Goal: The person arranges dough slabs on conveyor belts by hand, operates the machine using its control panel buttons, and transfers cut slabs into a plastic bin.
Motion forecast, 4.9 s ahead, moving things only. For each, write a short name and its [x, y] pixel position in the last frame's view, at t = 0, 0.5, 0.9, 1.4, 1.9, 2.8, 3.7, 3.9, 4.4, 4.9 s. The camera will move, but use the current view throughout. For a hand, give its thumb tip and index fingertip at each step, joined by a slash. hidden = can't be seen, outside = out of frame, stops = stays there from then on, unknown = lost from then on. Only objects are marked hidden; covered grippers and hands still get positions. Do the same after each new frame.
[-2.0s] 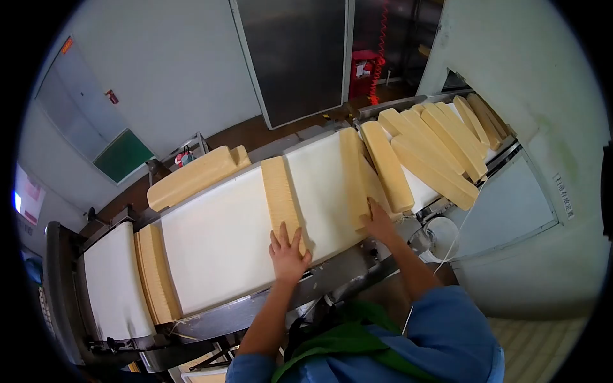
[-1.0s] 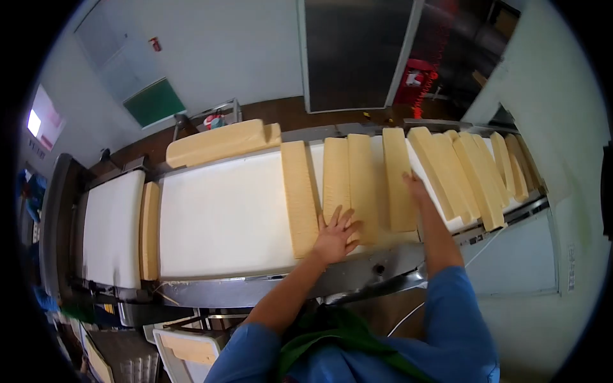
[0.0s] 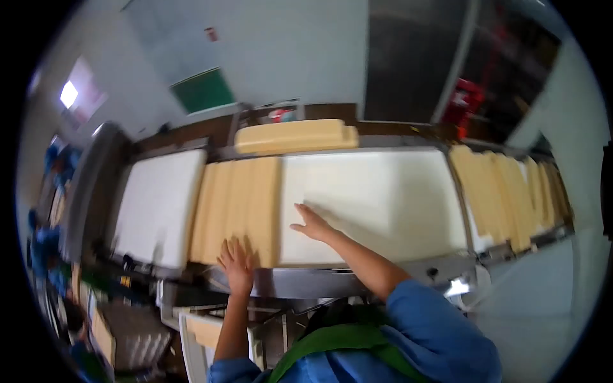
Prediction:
long yellow dough slab: [228, 211] [210, 214] [210, 214] [210, 214] hidden hidden hidden hidden hidden hidden
long yellow dough slab: [245, 211] [213, 210] [213, 210] [213, 210] [213, 210] hidden hidden hidden hidden hidden
long yellow dough slab: [470, 190] [469, 187] [436, 207] [415, 197] [331, 206] [225, 218] stops
long yellow dough slab: hidden [498, 201] [498, 201] [465, 198] [357, 211] [243, 225] [243, 225] [264, 226] [230, 248] [198, 268]
large white plastic bin: [206, 347] [206, 347] [206, 347] [206, 347] [206, 347] [206, 347] outside outside outside [222, 374]
left hand: [251, 257]/[236, 240] [273, 265]/[260, 247] [383, 265]/[383, 243] [410, 251]/[418, 229] [331, 259]/[324, 243] [280, 320]/[263, 314] unknown
right hand: [291, 228]/[299, 208] [464, 232]/[477, 216] [502, 224]/[518, 212] [477, 219]/[465, 215] [352, 247]/[367, 222] [337, 235]/[342, 215] unknown

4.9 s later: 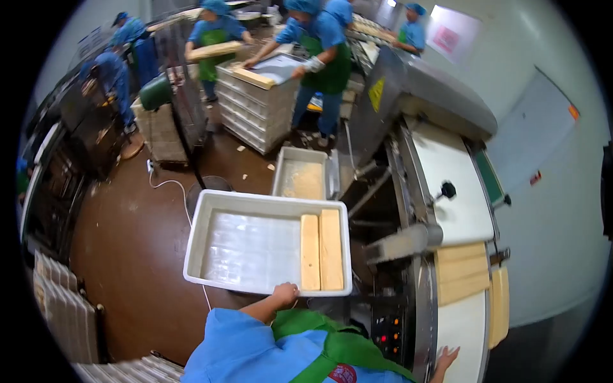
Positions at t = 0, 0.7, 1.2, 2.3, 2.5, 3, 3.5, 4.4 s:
long yellow dough slab: hidden outside outside outside outside outside outside [450, 378]
left hand: [298, 292]/[295, 292] [290, 337]/[288, 335] [287, 336]/[284, 334] [395, 322]/[391, 322] [393, 322]/[391, 323] [392, 336]/[389, 334] [396, 338]/[392, 336] [384, 359]/[385, 355]
right hand: [446, 348]/[461, 346] outside outside [448, 376]/[457, 372] outside outside outside outside

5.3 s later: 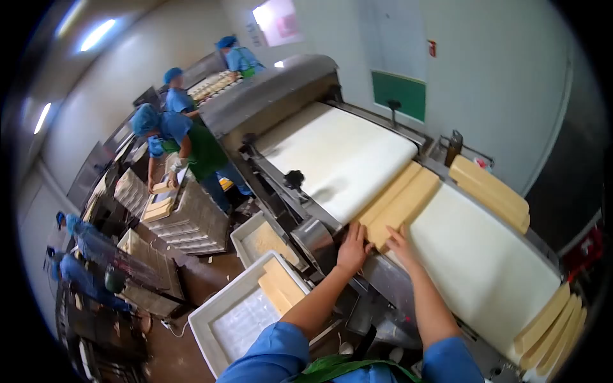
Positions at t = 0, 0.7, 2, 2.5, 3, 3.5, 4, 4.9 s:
long yellow dough slab: [542, 318] [536, 314] [530, 285] [454, 231] [395, 197] hidden hidden hidden
long yellow dough slab: [552, 330] [552, 330] [533, 301] [463, 245] [403, 204] [403, 204] hidden hidden
long yellow dough slab: hidden [564, 332] [542, 316] [479, 259] [429, 214] stops
long yellow dough slab: hidden hidden hidden [569, 328] [569, 328] [567, 327] [543, 316] [547, 315]
left hand: [373, 244]/[365, 228] [430, 319]/[436, 305] [500, 340]/[513, 323] [435, 283]/[443, 267] [393, 284]/[388, 265] [427, 337]/[435, 326] [500, 344]/[511, 331] [516, 351]/[526, 330]
right hand: [389, 245]/[394, 226] [514, 333]/[526, 325] [532, 337]/[537, 331] [452, 292]/[469, 275] [442, 259]/[453, 241] [536, 359]/[552, 354] unknown

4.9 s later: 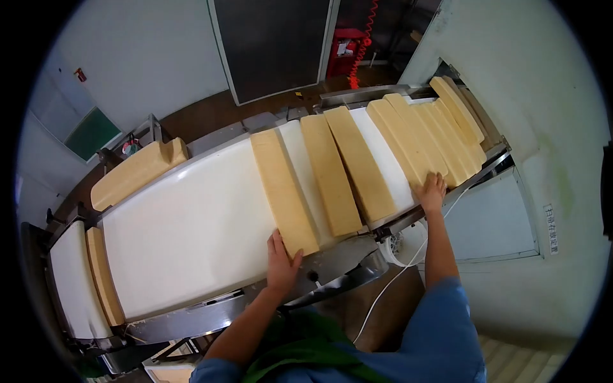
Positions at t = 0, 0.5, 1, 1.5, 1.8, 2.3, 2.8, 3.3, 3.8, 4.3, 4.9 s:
long yellow dough slab: [283, 191] [280, 190] [286, 186] [193, 222] [127, 262] hidden hidden hidden hidden hidden hidden
long yellow dough slab: [330, 174] [330, 174] [310, 176] [203, 224] [138, 262] [89, 289] hidden hidden hidden hidden hidden
long yellow dough slab: [362, 163] [362, 163] [332, 167] [232, 213] [154, 255] [103, 281] [93, 284] hidden hidden hidden hidden
long yellow dough slab: [398, 146] [381, 161] [371, 162] [276, 196] [183, 243] [111, 277] [106, 281] [101, 285] hidden hidden hidden
long yellow dough slab: [420, 139] [406, 135] [387, 152] [307, 183] [209, 229] [124, 271] [117, 272] stops
pair of yellow dough slabs: [457, 110] [457, 110] [457, 110] [457, 110] [457, 110] [457, 110] [457, 110] [457, 110] [438, 112] [429, 117] [267, 194]
long yellow dough slab: hidden hidden hidden hidden hidden hidden [394, 160] [394, 160] [394, 160] [394, 160] [375, 166]
left hand: [299, 252]/[278, 229] [301, 250]/[278, 229] [304, 243]/[282, 221] [241, 272]/[232, 254] [168, 300]/[158, 286] [126, 303]/[111, 296] [132, 298]/[117, 288] [195, 292]/[180, 276] [403, 184]/[401, 167] [408, 137]/[403, 142] [258, 268]/[249, 244]
right hand: [419, 184]/[429, 173] [422, 171]/[430, 155] [388, 153]/[392, 143] [316, 195]/[319, 168] [238, 240]/[233, 209] [144, 284]/[142, 254] [263, 246]/[269, 222] [450, 174]/[461, 163] [451, 134]/[461, 129] [435, 139]/[437, 140] [357, 200]/[365, 177]

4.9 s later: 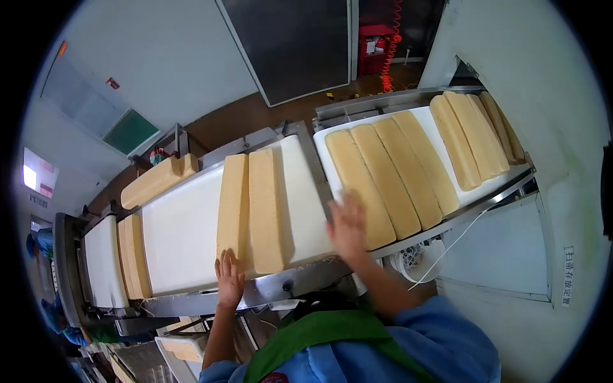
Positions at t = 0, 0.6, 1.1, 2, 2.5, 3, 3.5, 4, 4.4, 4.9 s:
pair of yellow dough slabs: [250, 211] [242, 216] [234, 222] [208, 228] [138, 257] [123, 262] [123, 262] hidden hidden hidden
long yellow dough slab: [358, 189] [316, 195] [286, 193] [247, 208] [148, 253] [125, 262] [125, 262] [125, 262] hidden hidden
long yellow dough slab: [386, 181] [368, 181] [345, 186] [281, 204] [155, 250] [124, 264] [127, 261] [127, 261] [127, 261] hidden
long yellow dough slab: [409, 173] [409, 173] [381, 175] [295, 200] [162, 250] [137, 259] [144, 255] [136, 255] stops
long yellow dough slab: [428, 163] [428, 163] [410, 167] [334, 187] [177, 245] [148, 255] [154, 252] stops
long yellow dough slab: [454, 143] [454, 143] [454, 143] [454, 143] [454, 143] [454, 143] [410, 148] [359, 185] [352, 184] [348, 180]
long yellow dough slab: hidden hidden hidden hidden hidden hidden [415, 152] [399, 151] [378, 177] [378, 177]
long yellow dough slab: hidden hidden hidden hidden hidden hidden hidden [425, 148] [422, 150] [408, 159]
left hand: [239, 272]/[230, 252] [250, 258]/[227, 246] [299, 241]/[295, 221] [272, 229]/[253, 209] [168, 267]/[157, 254] [155, 273]/[147, 262] [167, 277]/[155, 267] [288, 256]/[281, 235] [361, 230]/[342, 210] [356, 224]/[339, 208]
right hand: [329, 224]/[336, 203] [370, 214]/[377, 188] [397, 206]/[406, 182] [345, 203]/[351, 173] [209, 261]/[200, 234] [181, 273]/[173, 253] [383, 199]/[404, 180] [407, 191]/[421, 168] [420, 201]/[431, 180] [430, 193]/[441, 176]

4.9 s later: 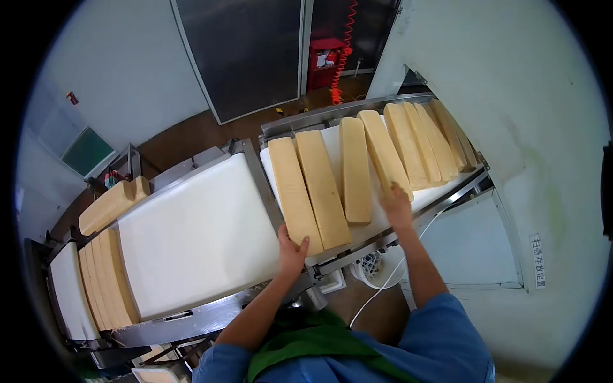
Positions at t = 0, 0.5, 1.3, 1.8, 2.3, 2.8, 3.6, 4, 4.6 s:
long yellow dough slab: [294, 196] [282, 200] [234, 217] [105, 284] [89, 293] stops
long yellow dough slab: [323, 190] [323, 190] [244, 215] [108, 285] [99, 287] stops
long yellow dough slab: [355, 170] [345, 174] [288, 197] [133, 272] [117, 278] [109, 284] stops
long yellow dough slab: [386, 155] [378, 158] [316, 182] [149, 264] [125, 277] stops
long yellow dough slab: [404, 146] [404, 146] [404, 146] [404, 146] [404, 146] [368, 150] [205, 216] [188, 228] [183, 245]
long yellow dough slab: hidden hidden hidden hidden [379, 162] [379, 162] [369, 163] [321, 190] [300, 188]
long yellow dough slab: hidden hidden hidden hidden hidden [393, 167] [393, 167] [384, 167] [328, 184]
long yellow dough slab: hidden hidden hidden hidden hidden hidden [406, 163] [406, 163] [385, 159]
left hand: [307, 239]/[288, 224] [294, 241]/[274, 228] [254, 252]/[233, 238] [134, 317]/[124, 310] [134, 307]/[121, 295] [161, 307]/[145, 296] [225, 274]/[217, 253] [213, 281]/[203, 261] [308, 240]/[300, 213]
right hand: [380, 202]/[390, 184] [361, 193]/[372, 171] [319, 198]/[330, 174] [175, 283]/[170, 255] [201, 255]/[205, 231] [351, 201]/[368, 187] [361, 209]/[380, 193] [372, 207]/[387, 191] [385, 199]/[398, 180]

